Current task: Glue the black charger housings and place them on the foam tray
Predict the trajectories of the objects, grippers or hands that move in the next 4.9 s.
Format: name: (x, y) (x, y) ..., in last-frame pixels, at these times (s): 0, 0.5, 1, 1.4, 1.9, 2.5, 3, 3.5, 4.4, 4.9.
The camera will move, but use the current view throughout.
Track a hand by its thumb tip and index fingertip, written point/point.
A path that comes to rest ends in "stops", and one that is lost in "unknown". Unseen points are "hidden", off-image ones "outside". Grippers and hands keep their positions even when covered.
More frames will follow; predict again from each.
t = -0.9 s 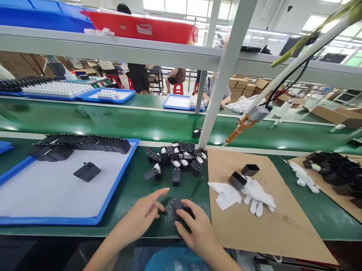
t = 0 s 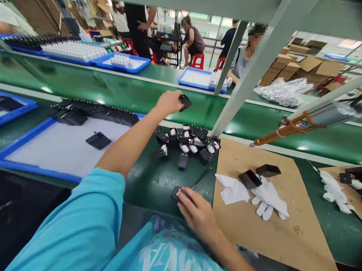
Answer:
black charger with orange USB port: (178, 195) (168, 204) (184, 201) (172, 209) (166, 213) (156, 209) (101, 147) (100, 132) (86, 123) (86, 123)
open black charger housing with white insert: (184, 102) (112, 183) (151, 182) (151, 182) (151, 182) (151, 182) (151, 182) (151, 182) (151, 182) (161, 186)
orange hanging glue dispenser: (288, 129) (288, 129) (288, 129) (288, 129) (288, 129) (288, 129) (288, 129) (288, 129) (288, 129) (276, 139)
left hand: (182, 106)/(181, 98) (113, 185)/(116, 169) (155, 189)/(154, 171) (173, 211)/(177, 191) (161, 199)/(173, 192) (155, 220)/(147, 200) (108, 149)/(104, 142) (105, 136)/(92, 121) (149, 197)/(156, 167) (165, 188)/(153, 167)
right hand: (183, 207)/(178, 196) (180, 211)/(172, 200) (191, 193)/(186, 191) (183, 196)/(175, 198) (178, 199)/(164, 209) (164, 209)/(176, 195) (156, 203)/(153, 187) (189, 198)/(190, 185) (261, 158)/(296, 146) (251, 144)/(264, 135)

